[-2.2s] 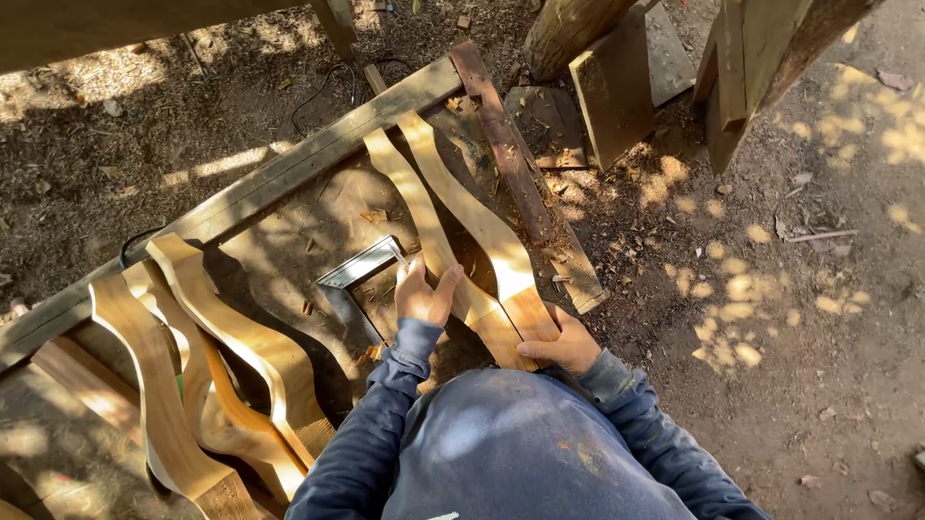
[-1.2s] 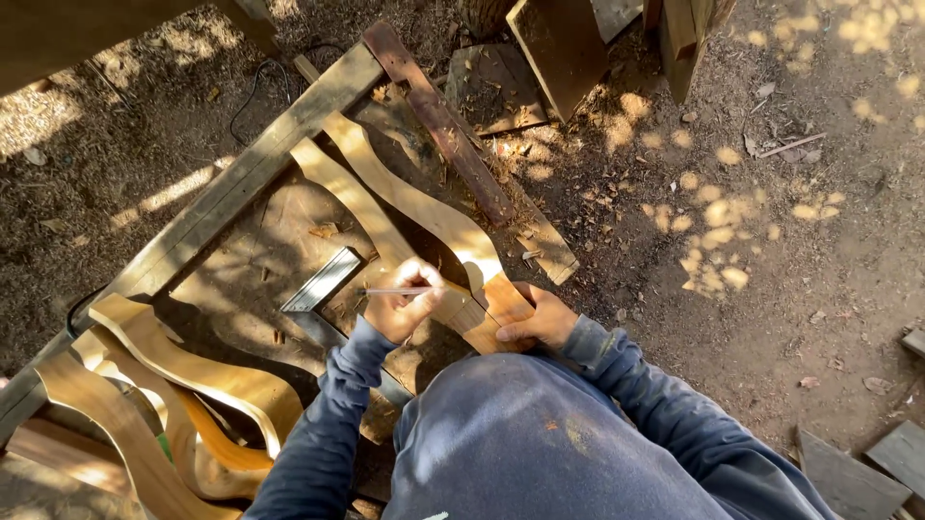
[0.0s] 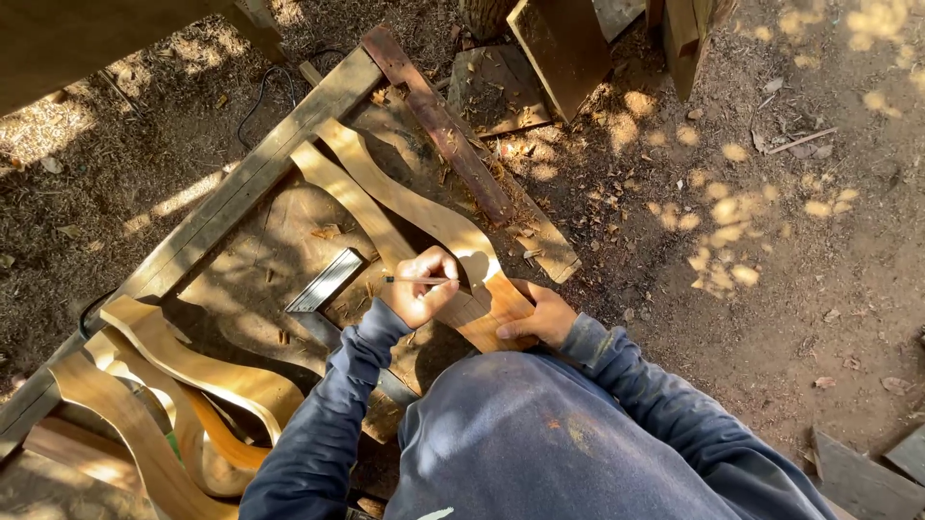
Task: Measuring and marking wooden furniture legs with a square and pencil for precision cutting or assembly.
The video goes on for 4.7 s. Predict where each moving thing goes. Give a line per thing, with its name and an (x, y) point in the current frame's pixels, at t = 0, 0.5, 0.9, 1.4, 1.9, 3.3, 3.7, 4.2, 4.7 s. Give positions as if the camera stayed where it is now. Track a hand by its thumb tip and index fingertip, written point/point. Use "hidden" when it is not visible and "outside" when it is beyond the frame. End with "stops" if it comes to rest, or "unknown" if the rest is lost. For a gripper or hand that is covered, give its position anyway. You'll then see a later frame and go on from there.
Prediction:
metal try square: (318, 326) (318, 326) (318, 326) (318, 326) (318, 326) (359, 355) (352, 417) (469, 374) (456, 331)
white pen with black end: (419, 280) (442, 289) (445, 290) (446, 288) (357, 292) hidden (345, 381) (496, 454) (456, 416)
curved wooden furniture leg: (434, 220) (430, 221) (425, 221) (426, 221) (441, 231) (462, 263) stops
left hand: (454, 285)/(450, 280) (462, 301)/(464, 296) (460, 300)/(465, 295) (462, 301)/(467, 295) (371, 283)/(371, 284) (353, 328)/(334, 313) (343, 404)/(339, 395) (480, 438)/(490, 436) (456, 395)/(458, 371)
right hand: (500, 331)/(496, 284) (498, 338)/(494, 291) (497, 337)/(495, 291) (498, 338)/(497, 290) (502, 322)/(495, 290) (514, 297)/(496, 287) (520, 296)/(521, 260) (486, 435)/(439, 420) (492, 368)/(465, 360)

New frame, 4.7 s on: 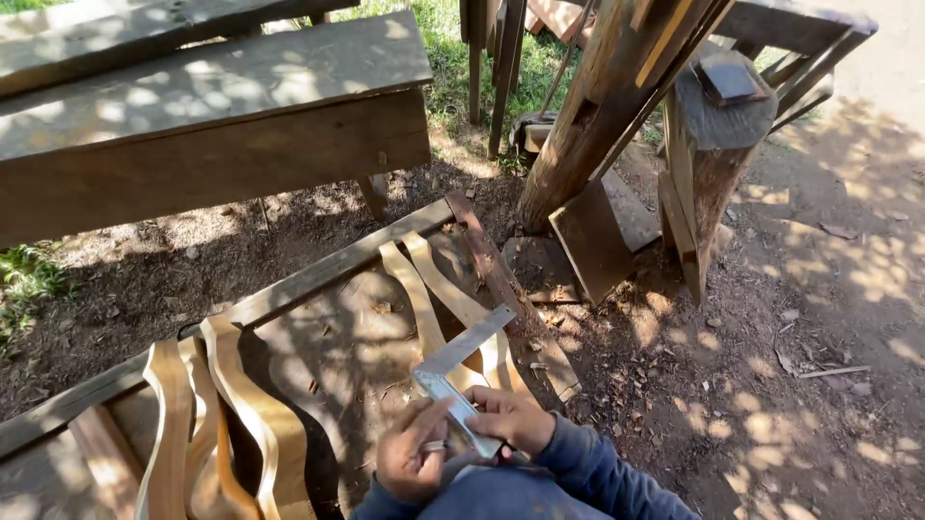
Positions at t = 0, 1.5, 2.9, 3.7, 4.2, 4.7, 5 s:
metal try square: (449, 357) (508, 340) (507, 345) (518, 340) stops
white pen with black end: (434, 446) (444, 370) hidden (448, 355) (440, 357) (449, 351) (439, 365)
curved wooden furniture leg: (465, 308) (447, 258) (441, 256) (436, 260) (434, 255) (428, 258) (411, 266)
left hand: (439, 430)/(444, 401) (475, 384)/(474, 370) (427, 366)/(432, 361) (469, 348)/(474, 335) (458, 348)/(463, 339) (467, 346)/(471, 333) (459, 357)/(464, 340)
right hand: (475, 416)/(454, 413) (485, 358)/(483, 358) (479, 360)/(477, 357) (480, 363)/(481, 354) (475, 358)/(478, 340) (475, 362)/(480, 337) (467, 368)/(470, 340)

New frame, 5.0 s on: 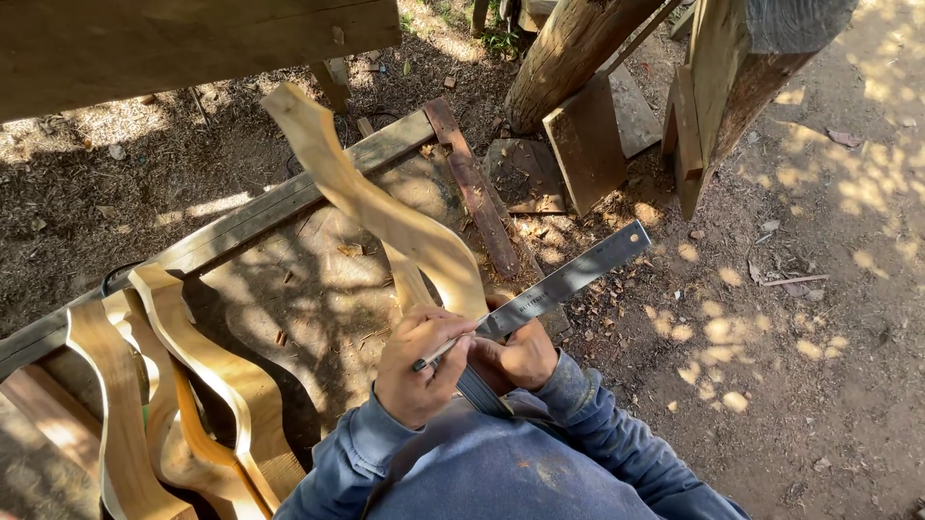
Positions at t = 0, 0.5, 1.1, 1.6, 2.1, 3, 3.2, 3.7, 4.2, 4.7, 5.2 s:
metal try square: (523, 308) (515, 309) (269, 324) (312, 331) (296, 340) (328, 328) (309, 318) stops
white pen with black end: (439, 352) (409, 352) (257, 431) (302, 430) (292, 438) (318, 401) (319, 406) (429, 316) (430, 319) stops
curved wooden furniture leg: (405, 227) (419, 222) (456, 303) (446, 306) (448, 305) (446, 280) (442, 269) (422, 243) (417, 238) (402, 240) (407, 246)
curved wooden furniture leg: (408, 282) (408, 282) (408, 282) (408, 282) (408, 282) (408, 282) (408, 282) (388, 274) (390, 273) (390, 279) (386, 279)
left hand: (464, 341)/(471, 323) (431, 347)/(425, 329) (274, 393)/(274, 376) (315, 398)/(315, 387) (304, 407)/(311, 391) (335, 378)/(326, 377) (341, 377)/(307, 365) (409, 350)/(439, 318) (411, 347)/(440, 319) (407, 357)/(436, 324) (406, 360)/(435, 328)
right hand: (468, 343)/(470, 305) (477, 333)/(479, 315) (497, 353)/(495, 348) (485, 343)/(485, 345) (501, 367)/(493, 344) (497, 382)/(504, 345) (494, 382)/(500, 345) (483, 379)/(496, 340) (482, 379)/(493, 341) (479, 379)/(489, 345) (479, 382)/(489, 349)

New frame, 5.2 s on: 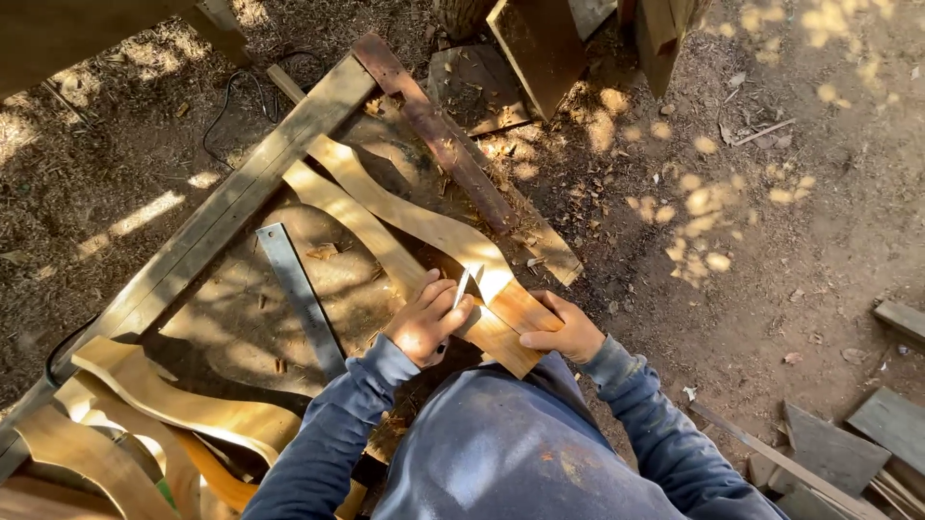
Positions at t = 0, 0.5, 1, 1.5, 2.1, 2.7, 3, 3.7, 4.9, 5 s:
metal try square: (311, 318) (311, 318) (311, 318) (311, 318) (311, 318) (292, 316) (296, 304) (372, 400) (528, 391) (525, 391)
white pen with black end: (458, 298) (458, 293) (457, 292) (554, 488) outside (279, 369) (300, 400) outside (457, 374) (454, 369)
curved wooden furniture leg: (437, 231) (438, 226) (437, 228) (444, 224) (451, 244) stops
curved wooden furniture leg: (393, 256) (394, 251) (394, 253) (405, 283) stops
left hand: (445, 339)/(471, 301) (441, 340)/(471, 298) (441, 337)/(469, 298) outside outside (335, 354)/(296, 356) (321, 345)/(281, 348) (410, 490)/(397, 488) (484, 375)/(476, 375) (482, 371)/(475, 368)
right hand: (526, 339)/(522, 298) (522, 339)/(519, 299) (521, 337)/(518, 298) (520, 329)/(515, 291) (530, 327)/(520, 295) (612, 312)/(595, 298) (616, 339)/(607, 324) (479, 506)/(470, 476) (570, 418)/(551, 382) (567, 415)/(548, 382)

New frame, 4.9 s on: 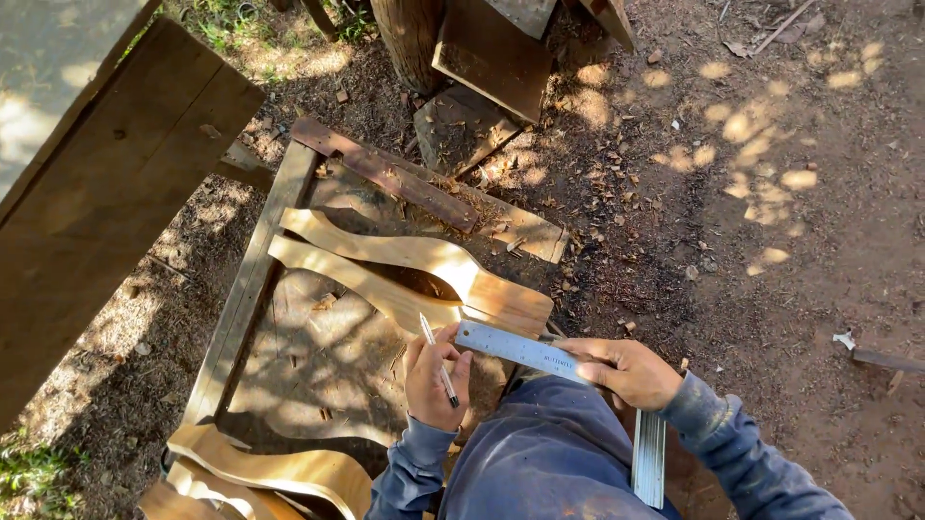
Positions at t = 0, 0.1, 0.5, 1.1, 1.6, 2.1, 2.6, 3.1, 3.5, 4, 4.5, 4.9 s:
metal try square: (567, 364) (564, 365) (566, 367) (565, 367) (559, 374) (547, 369) (523, 358) (522, 359) (521, 360) (504, 356) stops
white pen with black end: (438, 360) (437, 357) (438, 356) (433, 355) (422, 345) (450, 361) (451, 356) (453, 358) (453, 357) (477, 354) (493, 354) (495, 351)
left hand: (466, 354)/(454, 356) (466, 352)/(454, 351) (469, 353)/(456, 353) (466, 353)/(452, 350) (453, 347)/(442, 326) (461, 361)/(466, 346) (459, 356)/(467, 344) (463, 358)/(470, 342) (467, 354)/(469, 343) (497, 352)/(497, 341) (513, 349)/(514, 339) (514, 346)/(517, 336)
right hand: (582, 371)/(557, 345) (579, 370)/(556, 346) (584, 369)/(560, 342) (579, 369)/(555, 343) (573, 372)/(553, 351) (567, 368)/(548, 355) (537, 357)/(527, 348) (536, 358)/(525, 347) (535, 358)/(524, 344) stops

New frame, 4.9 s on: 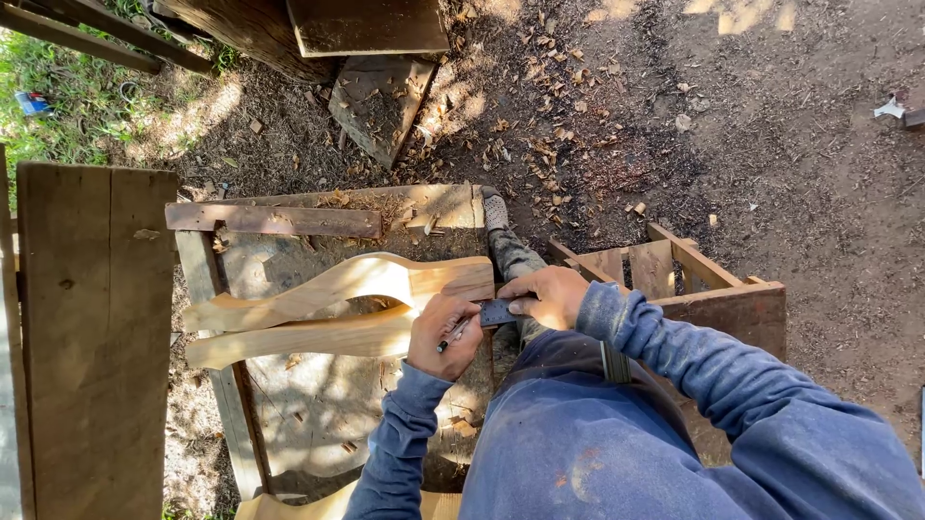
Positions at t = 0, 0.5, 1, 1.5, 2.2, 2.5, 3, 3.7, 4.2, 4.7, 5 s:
metal try square: (502, 312) (500, 311) (501, 309) (498, 320) (445, 350) (368, 386) (390, 410) (403, 420) (370, 418) (369, 452) (365, 451)
white pen with black end: (457, 332) (453, 331) (450, 404) (440, 413) (448, 415) (411, 441) (450, 431) (469, 436) (435, 436) (430, 461) (429, 463)
curved wooden furniture leg: (347, 277) (347, 277) (347, 277) (347, 277) (347, 277) (347, 277) (361, 247) (367, 268) (342, 305) (335, 306) (335, 306)
curved wooden furniture leg: (324, 337) (324, 337) (324, 337) (324, 337) (324, 337) (324, 337) (324, 337) (324, 337) (324, 337) (359, 367) (346, 378)
left hand: (476, 320)/(474, 309) (474, 320)/(473, 309) (468, 385)/(477, 371) (458, 398)/(469, 394) (491, 421)/(454, 395) (436, 420)/(399, 411) (451, 401)/(426, 406) (472, 403)/(443, 410) (452, 401)/(414, 414) (438, 426)/(407, 435) (447, 431)/(411, 439)
right hand: (514, 310)/(501, 297) (513, 310)/(500, 296) (512, 307)/(501, 295) (508, 317)/(502, 306) (417, 325)/(403, 319) (381, 326)/(362, 324) (490, 256)/(483, 236) (496, 276)/(479, 244) (490, 331)/(437, 288) (503, 364)/(419, 357) (482, 373)/(425, 346)

